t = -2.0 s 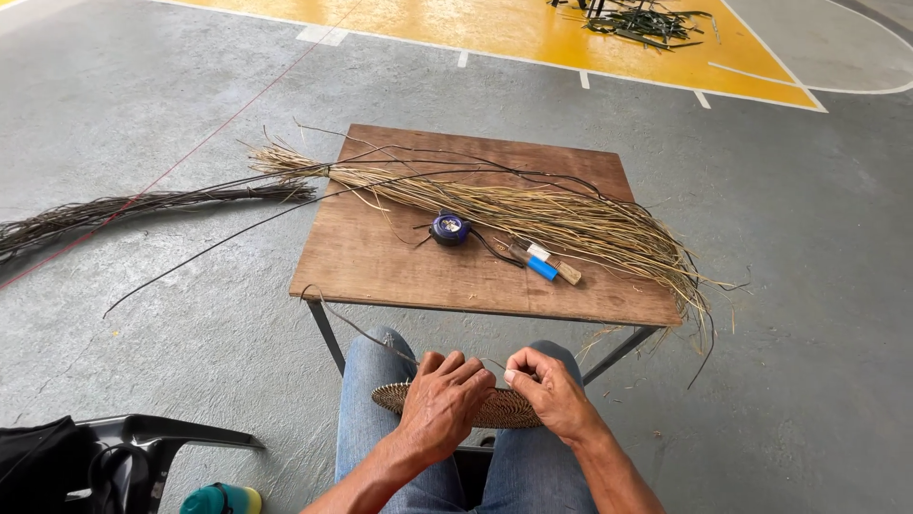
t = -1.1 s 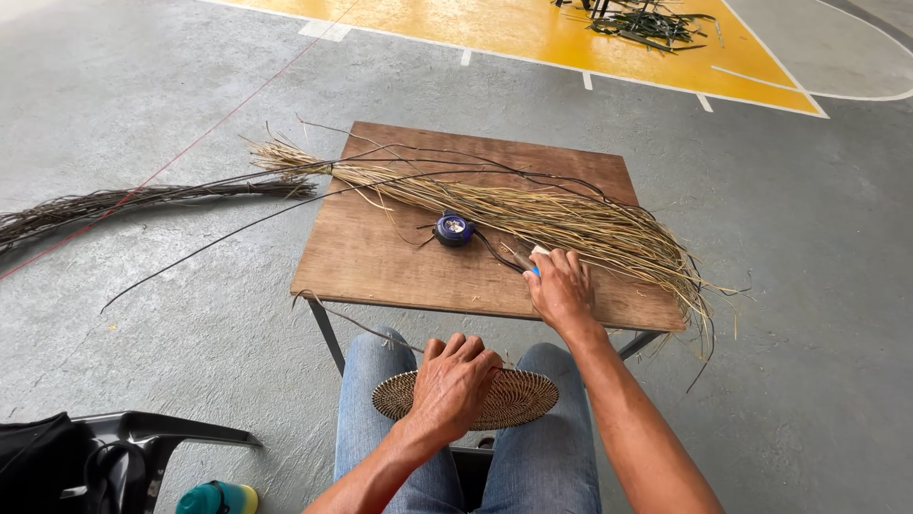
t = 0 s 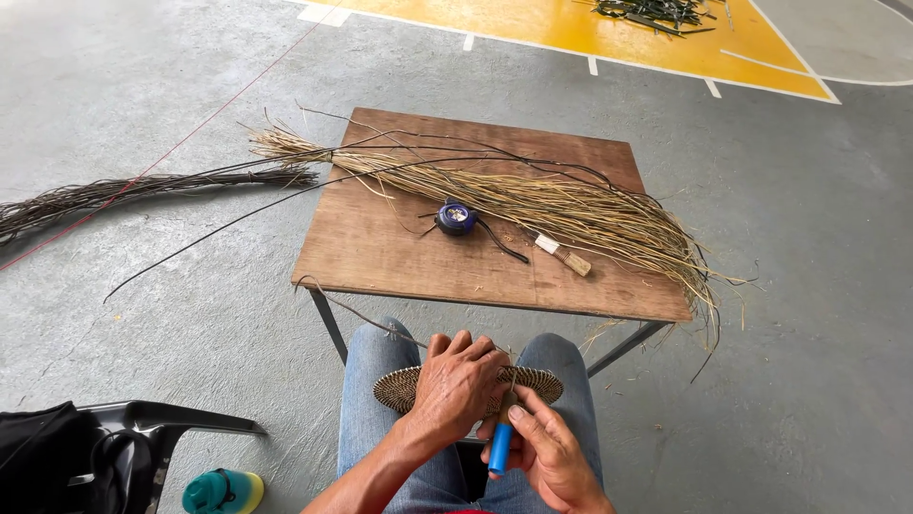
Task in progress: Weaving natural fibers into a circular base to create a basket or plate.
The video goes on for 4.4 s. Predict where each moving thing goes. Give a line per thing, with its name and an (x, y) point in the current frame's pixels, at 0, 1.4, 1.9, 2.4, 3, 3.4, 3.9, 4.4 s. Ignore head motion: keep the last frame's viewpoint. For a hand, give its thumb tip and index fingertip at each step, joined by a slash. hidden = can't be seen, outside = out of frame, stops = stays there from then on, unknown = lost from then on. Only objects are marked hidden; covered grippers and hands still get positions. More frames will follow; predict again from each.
blue-handled awl: (502, 437) (537, 251) (551, 262) stops
pale weaving strand: hidden hidden hidden hidden (504, 488) (454, 477) (545, 356) (547, 481)
left hand: (506, 390)/(504, 363) (489, 362)/(505, 351) (491, 365)/(507, 353) (491, 364)/(504, 351) (510, 364)/(503, 359) (505, 359)/(498, 361) (507, 359)/(499, 359) (502, 374)/(501, 364)
right hand: (516, 407)/(495, 389) (523, 252)/(535, 237) unknown

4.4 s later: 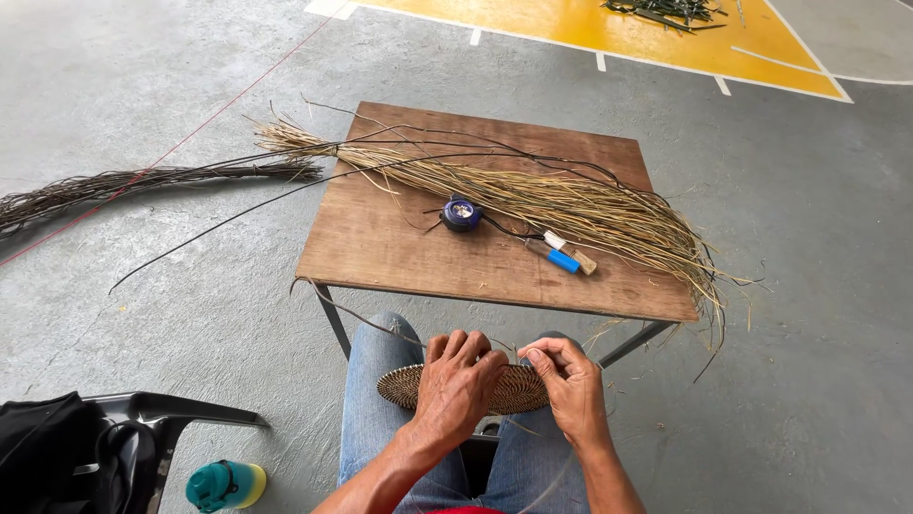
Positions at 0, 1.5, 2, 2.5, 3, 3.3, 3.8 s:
pale weaving strand: (549, 478) (526, 460) (513, 363) (518, 398) (539, 369) (522, 401) (510, 415)
left hand: (506, 372)/(505, 362) (495, 371)/(508, 356) (498, 356)/(509, 342) (497, 364)/(513, 352) (499, 358)/(501, 347) (502, 367)/(499, 356) (504, 370)/(500, 360)
right hand: (532, 354)/(528, 348) (523, 360)/(520, 357) (534, 411)/(535, 404) (486, 478)/(477, 467) (574, 373)/(572, 370) (525, 346)/(523, 340) (523, 353)/(518, 356)

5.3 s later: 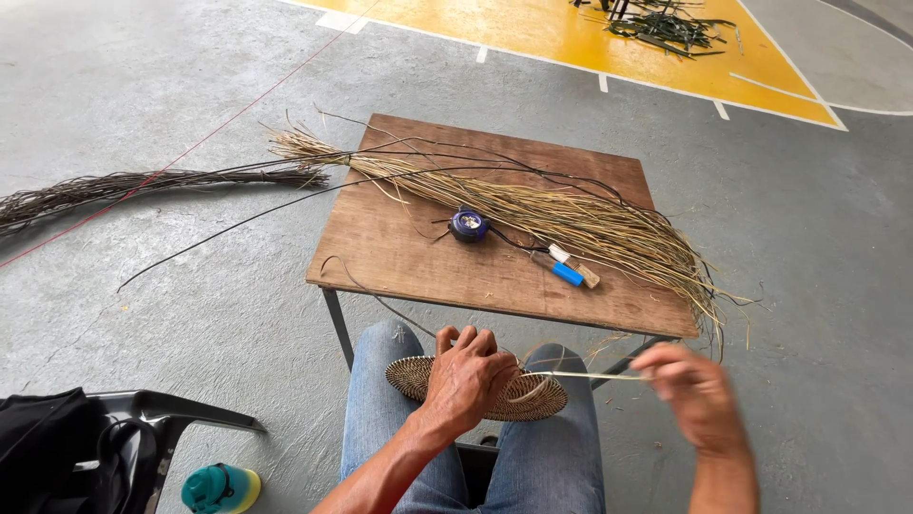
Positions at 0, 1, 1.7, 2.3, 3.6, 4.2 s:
pale weaving strand: (585, 376) (544, 342) (520, 384) (540, 427) (526, 415) (549, 437)
left hand: (520, 371)/(516, 364) (508, 362)/(505, 358) (505, 360)/(504, 352) (509, 356)/(503, 353) (513, 367)/(507, 361) (513, 367)/(507, 362)
right hand: (681, 371)/(656, 376) (521, 377)/(526, 364) (564, 413)/(575, 366) (587, 481)/(573, 443) (541, 458)/(534, 448) (582, 501)/(581, 495)

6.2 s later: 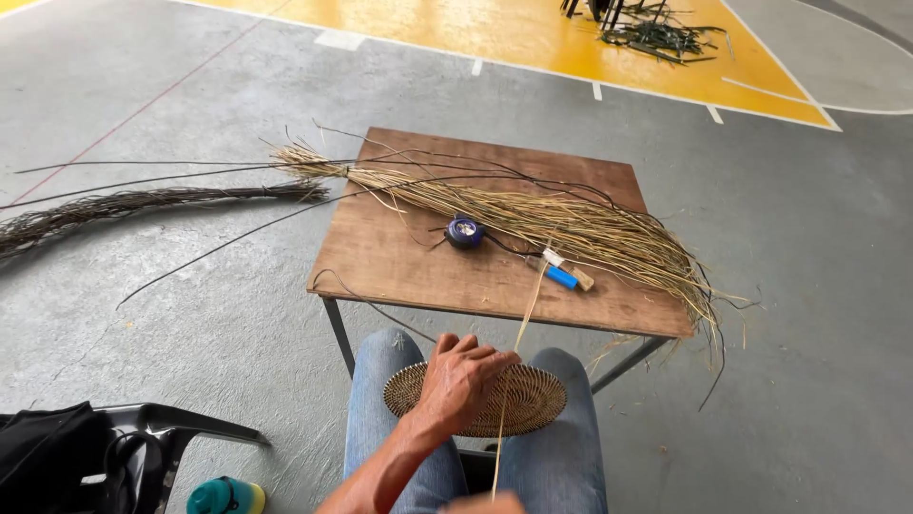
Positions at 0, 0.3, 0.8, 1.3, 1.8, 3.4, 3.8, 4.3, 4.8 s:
pale weaving strand: (501, 435) (452, 392) (552, 420) (557, 421) (556, 413) hidden (470, 443) (526, 391) (481, 334)
left hand: (498, 372)/(514, 355) (496, 378)/(501, 372) (498, 377)/(510, 356) (499, 378)/(508, 359) (500, 377)/(506, 362) (500, 353)/(513, 343) (500, 348)/(512, 339) (503, 357)/(511, 344) (502, 367)/(509, 348)
right hand: (431, 493)/(419, 475) (486, 334)/(483, 322) (531, 339)/(533, 334) (530, 341)/(532, 337) (523, 347)/(523, 344) unknown

